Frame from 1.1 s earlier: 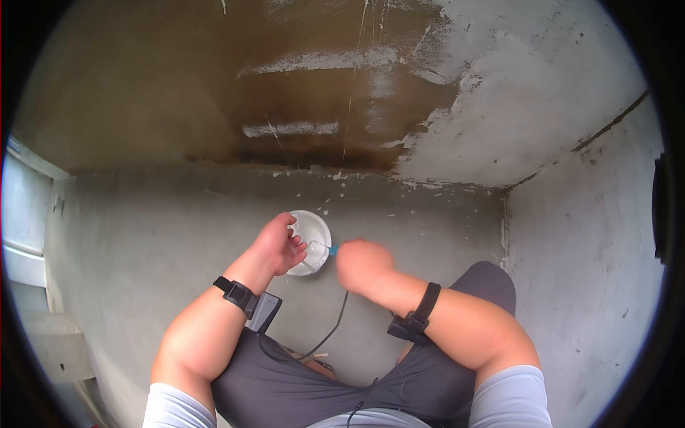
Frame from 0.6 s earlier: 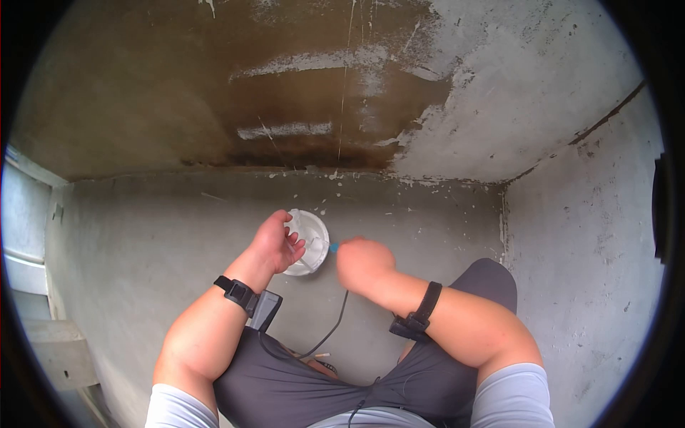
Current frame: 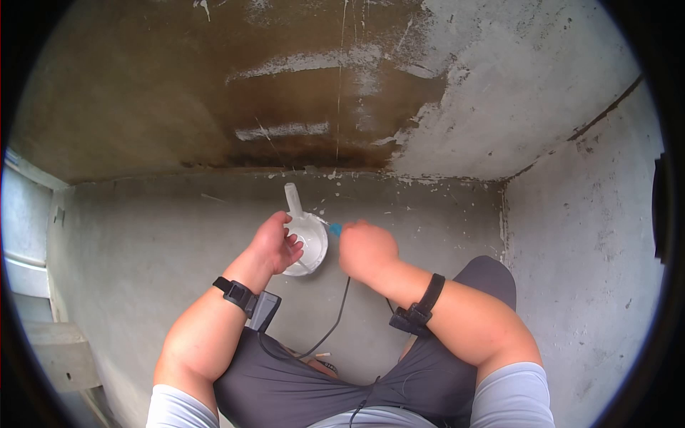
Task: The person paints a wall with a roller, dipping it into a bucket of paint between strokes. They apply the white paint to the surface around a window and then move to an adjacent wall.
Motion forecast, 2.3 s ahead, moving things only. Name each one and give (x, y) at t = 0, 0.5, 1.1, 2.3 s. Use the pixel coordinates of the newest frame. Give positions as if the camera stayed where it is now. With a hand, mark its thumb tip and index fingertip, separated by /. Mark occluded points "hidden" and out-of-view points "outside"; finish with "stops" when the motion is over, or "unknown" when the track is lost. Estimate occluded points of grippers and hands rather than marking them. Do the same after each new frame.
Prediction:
paint roller with blue handle: (316, 219) (320, 235) (315, 238) (379, 144)
right hand: (354, 249)/(356, 240) (360, 261)/(358, 256) (352, 259)/(349, 254) (367, 210)/(371, 218)

